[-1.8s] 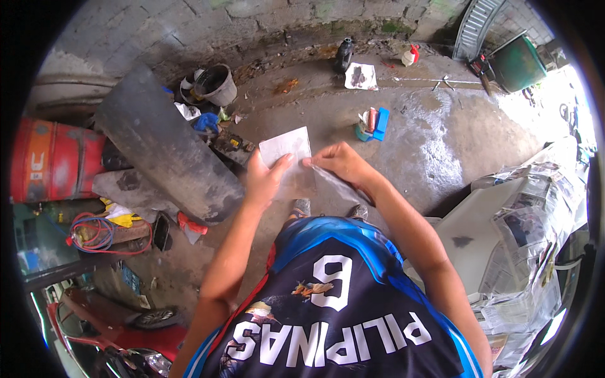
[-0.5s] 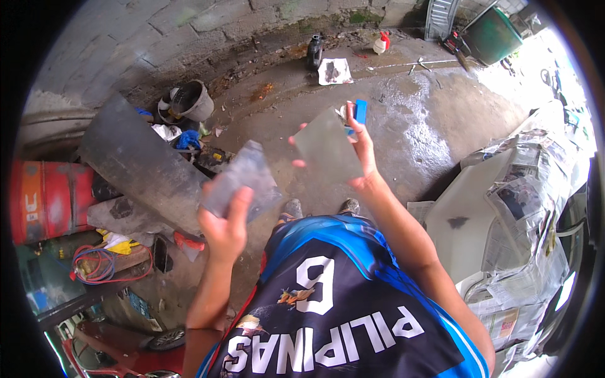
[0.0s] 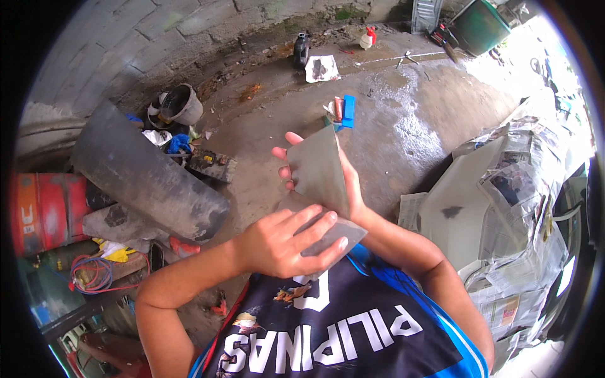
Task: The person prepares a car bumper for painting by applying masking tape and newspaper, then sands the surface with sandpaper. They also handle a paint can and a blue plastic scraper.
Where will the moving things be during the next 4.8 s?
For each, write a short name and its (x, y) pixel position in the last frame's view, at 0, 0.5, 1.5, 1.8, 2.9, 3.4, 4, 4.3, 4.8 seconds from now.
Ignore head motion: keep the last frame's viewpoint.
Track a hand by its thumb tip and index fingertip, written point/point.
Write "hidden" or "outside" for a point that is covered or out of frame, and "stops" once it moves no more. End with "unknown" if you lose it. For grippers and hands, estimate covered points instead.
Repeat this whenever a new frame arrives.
thin metal spreader sheet: (326, 236) (348, 246) (285, 149) (272, 130) (218, 232) (193, 98) (208, 119) (218, 125) (227, 128)
thin metal spreader sheet: (319, 170) (354, 179) (335, 152) (323, 171) (229, 193) (225, 147) (238, 160) (247, 171) (279, 148)
left hand: (323, 248)/(342, 240) (348, 252)/(363, 249) (332, 187)/(347, 166) (278, 123)/(261, 104) (218, 197)/(210, 201) (192, 124)/(194, 134) (211, 142)/(213, 147) (219, 148)/(221, 156) (232, 151)/(230, 154)
right hand: (338, 135)/(291, 134) (357, 187)/(336, 127) (348, 146)/(321, 124) (322, 144)/(304, 141) (249, 196)/(249, 188) (236, 202)/(240, 189) (256, 200)/(259, 185) (305, 109)/(303, 117) (292, 144)/(285, 139)

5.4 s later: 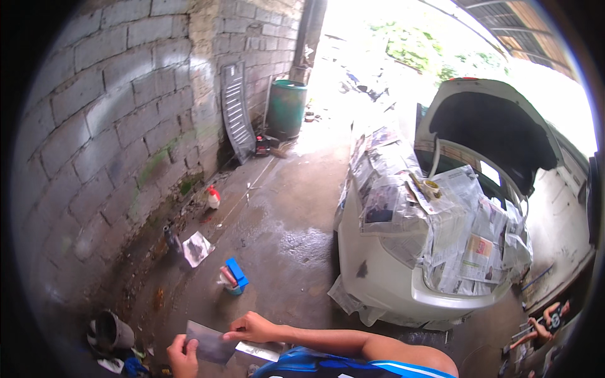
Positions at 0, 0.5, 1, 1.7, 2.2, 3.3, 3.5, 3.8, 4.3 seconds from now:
thin metal spreader sheet: (210, 342) (244, 339) (254, 316) (261, 312) (268, 309) (253, 290) (250, 286) (271, 293) (249, 294)
thin metal spreader sheet: (257, 352) (290, 328) (280, 324) (291, 316) (278, 307) (274, 295) (273, 311) (284, 312) (265, 318)
left hand: (193, 341)/(190, 343) (240, 338)/(235, 326) (256, 317)/(250, 304) (289, 338)/(293, 325) (266, 319)/(262, 303) (284, 316)/(282, 298) (266, 299)/(259, 282) (279, 306)/(276, 289) (253, 299)/(248, 284)
right hand: (228, 335)/(235, 335) (286, 306)/(269, 319) (279, 307)/(272, 317) (294, 296)/(270, 307) (276, 307)/(272, 303) (297, 294)/(261, 283) (292, 299)/(262, 284) (297, 294)/(264, 285) (283, 325)/(265, 295)

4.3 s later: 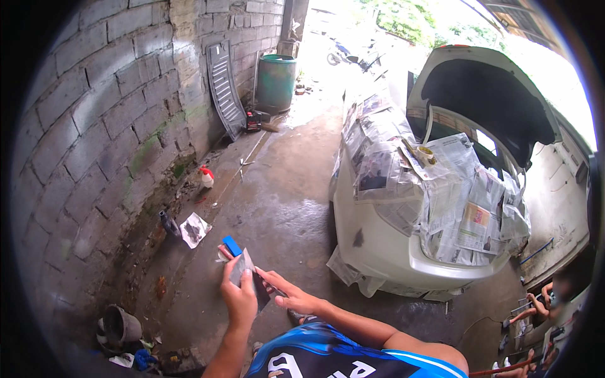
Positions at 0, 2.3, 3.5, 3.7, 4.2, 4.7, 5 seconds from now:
thin metal spreader sheet: (242, 267) (172, 268) (167, 293) (189, 290) (196, 314) (207, 342) (195, 340)
thin metal spreader sheet: (260, 291) (209, 301) (204, 319) (230, 312) hidden hidden hidden
left hand: (246, 272)/(241, 257) (174, 283)/(185, 292) (171, 305)/(184, 316) (193, 305)/(208, 315) (223, 333)/(213, 330) (255, 326)/(237, 320) (251, 326)/(230, 323)
right hand: (278, 298)/(258, 268) (233, 332)/(237, 324) (241, 331)/(238, 323) (231, 328)/(233, 326) (208, 269)/(196, 292) (178, 320)/(199, 350) (181, 320)/(181, 340)

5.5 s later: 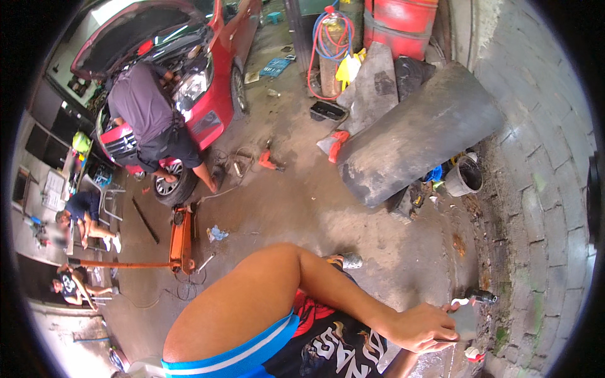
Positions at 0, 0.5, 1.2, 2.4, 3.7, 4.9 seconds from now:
thin metal spreader sheet: (453, 297) (450, 283) (394, 305) (392, 298) (407, 239) hidden
thin metal spreader sheet: (462, 322) (427, 314) (429, 330) (414, 328) (418, 283) (456, 337)
left hand: (442, 346)/(455, 335) (454, 288)/(466, 274) (419, 321)/(430, 312) (409, 318)/(426, 322) (427, 265)/(423, 255) (465, 325)/(457, 322)
right hand: (449, 329)/(451, 302) (446, 316)/(441, 296) (440, 340)/(440, 322) (433, 316)/(434, 310) (433, 296)/(441, 296) (442, 342)/(438, 333)

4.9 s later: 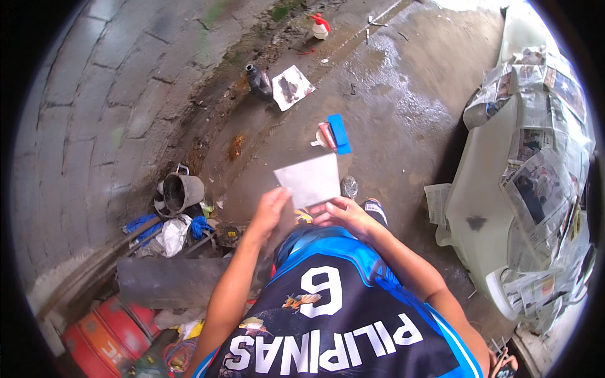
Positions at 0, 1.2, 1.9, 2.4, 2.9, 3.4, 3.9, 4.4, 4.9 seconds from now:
thin metal spreader sheet: hidden hidden (264, 183) (261, 181) (271, 172) (304, 152) (312, 152) (328, 172) (354, 170)
thin metal spreader sheet: (309, 180) (304, 164) (277, 157) (274, 154) (282, 155) (322, 146) (327, 144) (342, 161) (364, 157)
blue plastic scraper: (339, 134) (339, 134) (341, 133) (343, 132) (371, 145) (365, 144) (369, 148) (366, 154) (370, 170)
left hand: (288, 190)/(291, 202) (296, 165)/(297, 169) (269, 161)/(272, 164) (266, 158)/(269, 160) (273, 147)/(278, 149) (321, 135)/(315, 141) (326, 132)/(323, 142) (336, 150)/(337, 157) (359, 145)/(356, 153)
right hand: (327, 204)/(320, 208) (336, 149)/(342, 144) (338, 133)/(351, 121) (339, 132)/(352, 124) (368, 141)/(382, 137) (364, 140)/(375, 138) (367, 144)/(374, 144) (367, 151)/(369, 148) (373, 169)/(371, 165)

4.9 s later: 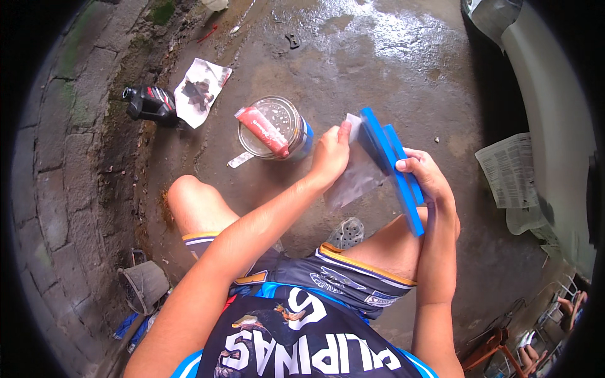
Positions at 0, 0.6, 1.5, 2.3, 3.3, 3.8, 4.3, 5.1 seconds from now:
thin metal spreader sheet: (354, 180) (367, 145) (361, 134) (350, 122) (371, 117) (374, 122) (363, 126) (356, 119)
thin metal spreader sheet: (364, 144) (378, 122) (368, 109) (360, 96) (374, 92) (378, 97) (364, 96) (357, 92)
blue plastic scraper: (393, 170) (407, 153) (394, 135) (381, 121) (397, 119) (400, 125) (385, 124) (383, 120)
red hardener tube: (263, 131) (263, 131) (265, 129) (280, 116) (161, 85) (181, 112) (229, 132) (208, 128)
round metal can lid: (271, 128) (271, 128) (271, 128) (271, 128) (205, 96) (221, 108) (253, 112) (242, 125)
left hand: (344, 122)/(343, 142) (352, 102)/(364, 117) (263, 122)/(251, 133) (278, 123)/(269, 127) (190, 91)/(189, 97) (200, 107)/(204, 106) (239, 121)/(241, 122) (226, 122)/(231, 127)
right hand: (398, 164)/(387, 155) (410, 148)/(397, 137) (394, 125)/(390, 128) (380, 109)/(381, 117) (403, 107)/(396, 114) (414, 112)/(403, 120) (402, 111)/(393, 120) (395, 109)/(384, 117)

